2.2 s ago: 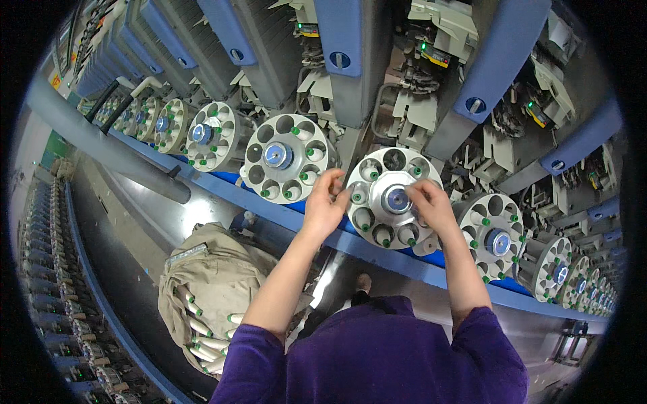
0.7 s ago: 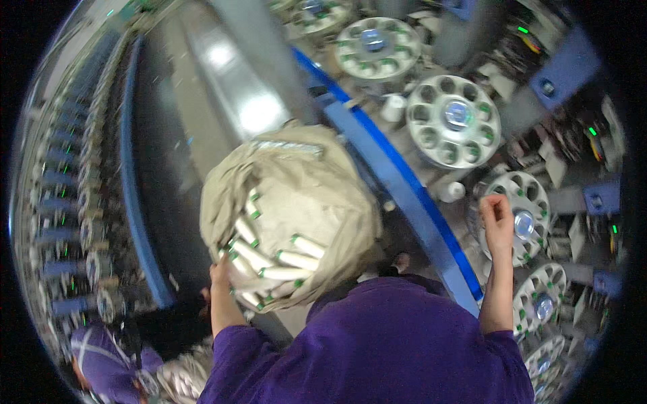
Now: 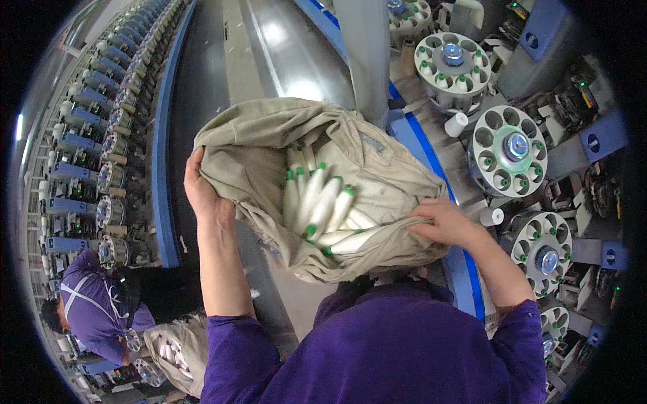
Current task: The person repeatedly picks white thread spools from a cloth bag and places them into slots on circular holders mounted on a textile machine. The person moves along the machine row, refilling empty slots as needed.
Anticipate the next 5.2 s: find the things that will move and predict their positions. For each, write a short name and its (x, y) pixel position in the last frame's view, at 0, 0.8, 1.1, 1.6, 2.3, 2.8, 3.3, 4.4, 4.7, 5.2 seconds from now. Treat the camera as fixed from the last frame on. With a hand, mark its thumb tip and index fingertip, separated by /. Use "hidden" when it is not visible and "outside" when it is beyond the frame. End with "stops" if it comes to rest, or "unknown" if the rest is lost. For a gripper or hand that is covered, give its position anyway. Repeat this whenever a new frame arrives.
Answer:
beige cloth bag: (318, 190) (318, 101) stops
white thread spool with green tips: hidden (317, 219) (325, 218) (248, 179) (276, 115) (338, 109) (264, 140) (404, 73) (446, 81) (469, 96)
white thread spool with green tips: hidden (394, 179) (381, 184) (421, 184) (466, 185) (352, 85) (287, 141) (422, 72) (459, 79) (477, 93)
white thread spool with green tips: hidden hidden hidden hidden hidden hidden (332, 136) (446, 52) (488, 63) (506, 78)
left hand: (197, 152)/(210, 138) (312, 206)/(309, 204) (334, 195)/(321, 181) (273, 175)/(276, 164) (290, 79)/(290, 73) (307, 50)/(323, 55) (279, 98)/(284, 105) (397, 29)/(409, 34) (435, 34)/(446, 40) (455, 47)/(465, 55)
right hand: (415, 232)/(414, 219) (419, 185)/(426, 170) (406, 203)/(407, 185) (443, 162)/(440, 154) (425, 212)/(437, 196) (444, 168)/(432, 177) (362, 147)/(364, 137) (553, 203)/(546, 205) (485, 126)/(465, 124) (535, 176)/(530, 180)

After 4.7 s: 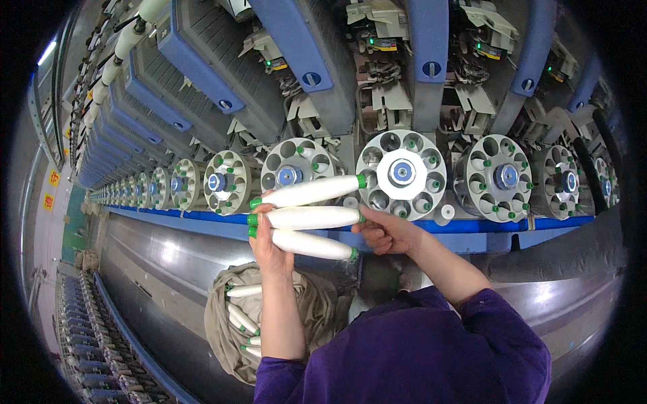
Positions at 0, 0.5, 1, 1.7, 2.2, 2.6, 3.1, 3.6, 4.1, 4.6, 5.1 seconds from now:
white thread spool with green tips: (308, 244) (332, 225) (332, 220) (355, 198) (334, 208) (354, 206) (386, 211) (382, 204) stops
white thread spool with green tips: (311, 217) (331, 202) (332, 196) (368, 183) stops
white thread spool with green tips: (311, 191) (333, 173) (337, 168) (369, 157) (369, 157) (369, 157) (369, 157) hidden hidden hidden hidden
left hand: (260, 218)/(269, 207) (280, 204)/(292, 195) (282, 193)/(294, 186) (347, 178)/(347, 158) (292, 192)/(285, 182) (300, 190)/(301, 181) (395, 206)/(388, 201) (372, 253)/(371, 249) (364, 276)/(363, 273) (358, 285)/(359, 284) (360, 285)/(362, 283)
right hand: (364, 211)/(353, 230) (429, 166)/(429, 173) (494, 150)/(487, 147) (430, 159)/(428, 179) (399, 210)/(403, 218) (422, 155)/(410, 157) (423, 148)/(425, 157) (381, 155)/(370, 155) (423, 171)/(419, 169) (368, 160)/(386, 150) (432, 163)/(435, 162)

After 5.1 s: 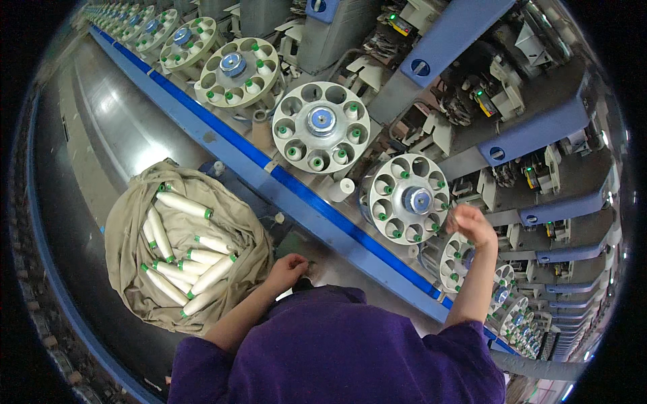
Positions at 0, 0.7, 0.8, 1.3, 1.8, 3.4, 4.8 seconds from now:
white thread spool with green tips: (160, 233) (160, 233) (160, 233) (155, 218) (125, 271) (194, 101) (285, 88)
white thread spool with green tips: (212, 275) (212, 275) (212, 274) (227, 288) (479, 237) (223, 91) (305, 82)
left hand: (306, 266)/(306, 264) (231, 262)/(231, 256) (174, 267)/(174, 262) (173, 216)/(153, 202) (135, 253)/(132, 255) (176, 58)/(195, 55) (301, 91)/(300, 87)
right hand: (458, 220)/(457, 220) (282, 226)/(282, 221) (238, 252)/(238, 246) (242, 289)/(232, 273) (474, 228)/(468, 217) (407, 147)/(402, 154) (358, 131)/(349, 134)

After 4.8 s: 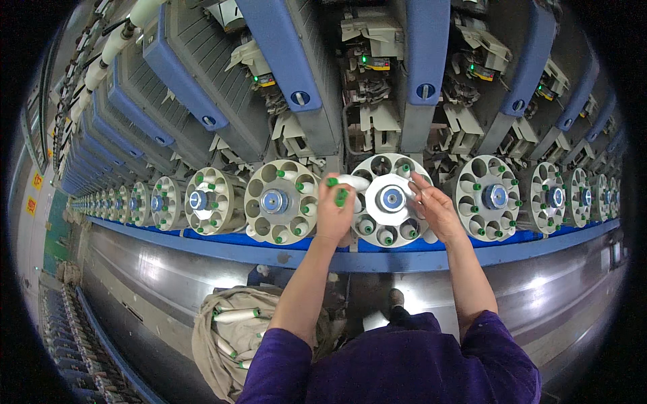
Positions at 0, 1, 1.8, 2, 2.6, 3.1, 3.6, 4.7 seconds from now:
white thread spool with green tips: hidden (249, 357) (225, 342) (222, 341) (217, 310) (215, 230) (219, 230) (262, 224)
white thread spool with green tips: (316, 325) (316, 325) (257, 304) (269, 278) (216, 296) (207, 207) (214, 208) (238, 205)
white thread spool with green tips: hidden hidden hidden hidden (190, 287) (173, 189) (187, 185) (171, 206)
left hand: (353, 192)/(348, 189) (235, 330)/(238, 332) (220, 330)/(210, 328) (219, 332)/(211, 329) (196, 275)/(205, 270) (180, 205)/(191, 191) (184, 206)/(197, 191) (261, 205)/(265, 208)
right hand: (426, 195)/(419, 202) (419, 186)/(423, 181) (265, 315)/(266, 301) (276, 294)/(279, 282) (234, 285)/(243, 278) (346, 160)/(336, 174) (277, 199)/(281, 211) (255, 185)/(256, 193)

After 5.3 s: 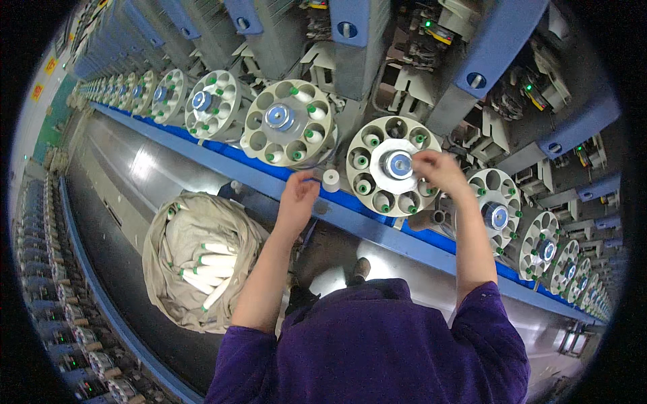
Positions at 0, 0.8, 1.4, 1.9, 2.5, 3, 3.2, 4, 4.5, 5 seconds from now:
white thread spool with green tips: (364, 186) (361, 175) (324, 167) (363, 185) hidden hidden hidden hidden hidden hidden
white thread spool with green tips: hidden hidden hidden hidden (220, 269) (226, 270) (223, 264) (195, 251) (203, 152) (208, 144)
white thread spool with green tips: hidden hidden hidden hidden (227, 258) (244, 255) (234, 247) (211, 226) (210, 126) (220, 122)
white thread spool with green tips: hidden hidden hidden hidden (215, 247) (215, 247) (215, 247) (219, 223) (206, 104) (224, 99)
left hand: (318, 185)/(314, 175) (366, 172)/(362, 161) (273, 138)/(284, 141) (369, 183)/(365, 173) (197, 277)/(196, 278) (229, 285)/(233, 273) (221, 276)/(226, 262) (181, 206)/(201, 200) (165, 116)/(176, 112) (178, 102)/(191, 100)
right hand: (417, 161)/(417, 156) (424, 119)/(416, 117) (474, 177)/(467, 186) (523, 158)/(510, 166) (262, 226)/(260, 221) (265, 266)/(261, 252) (252, 258)/(251, 245) (220, 234)/(225, 241) (359, 124)/(352, 136) (273, 124)/(264, 136)

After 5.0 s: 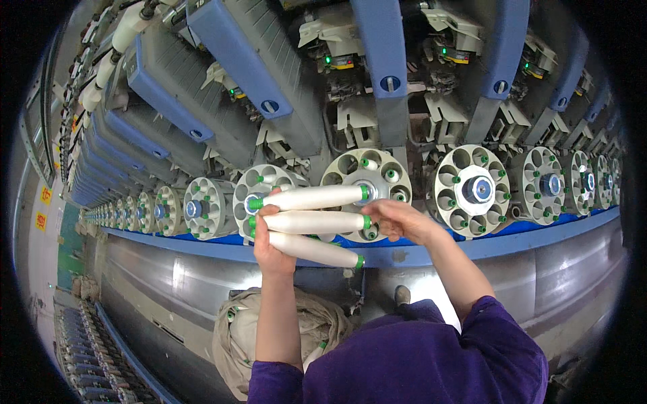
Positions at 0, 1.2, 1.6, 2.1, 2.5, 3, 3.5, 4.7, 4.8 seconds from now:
white thread spool with green tips: (311, 249) (317, 226) (287, 246) (301, 249) (332, 216) hidden hidden hidden hidden
white thread spool with green tips: (313, 222) (330, 207) (330, 207) (330, 207) hidden hidden hidden hidden hidden
white thread spool with green tips: (313, 197) (332, 184) (332, 184) (332, 184) hidden hidden hidden hidden hidden
white thread spool with green tips: hidden hidden hidden hidden (254, 322) (254, 322) (254, 322) (255, 270) (239, 267)
pair of white thread spools: hidden hidden hidden hidden (255, 356) (255, 356) (255, 356) (233, 327) (220, 325)
left hand: (257, 217)/(275, 210) (297, 203)/(299, 189) (248, 226)/(246, 215) (264, 225)/(269, 215) (325, 216)/(331, 212) (331, 275)/(334, 273) (264, 329)/(262, 327) (239, 324)/(236, 313) (216, 308)/(219, 300)
right hand: (376, 204)/(364, 218) (361, 183)/(353, 200) (359, 244)/(366, 253) (322, 243)/(323, 241) (400, 171)/(397, 183) (387, 192)/(392, 188) (289, 277)/(290, 274) (270, 258)/(265, 259) (255, 263)/(253, 260)

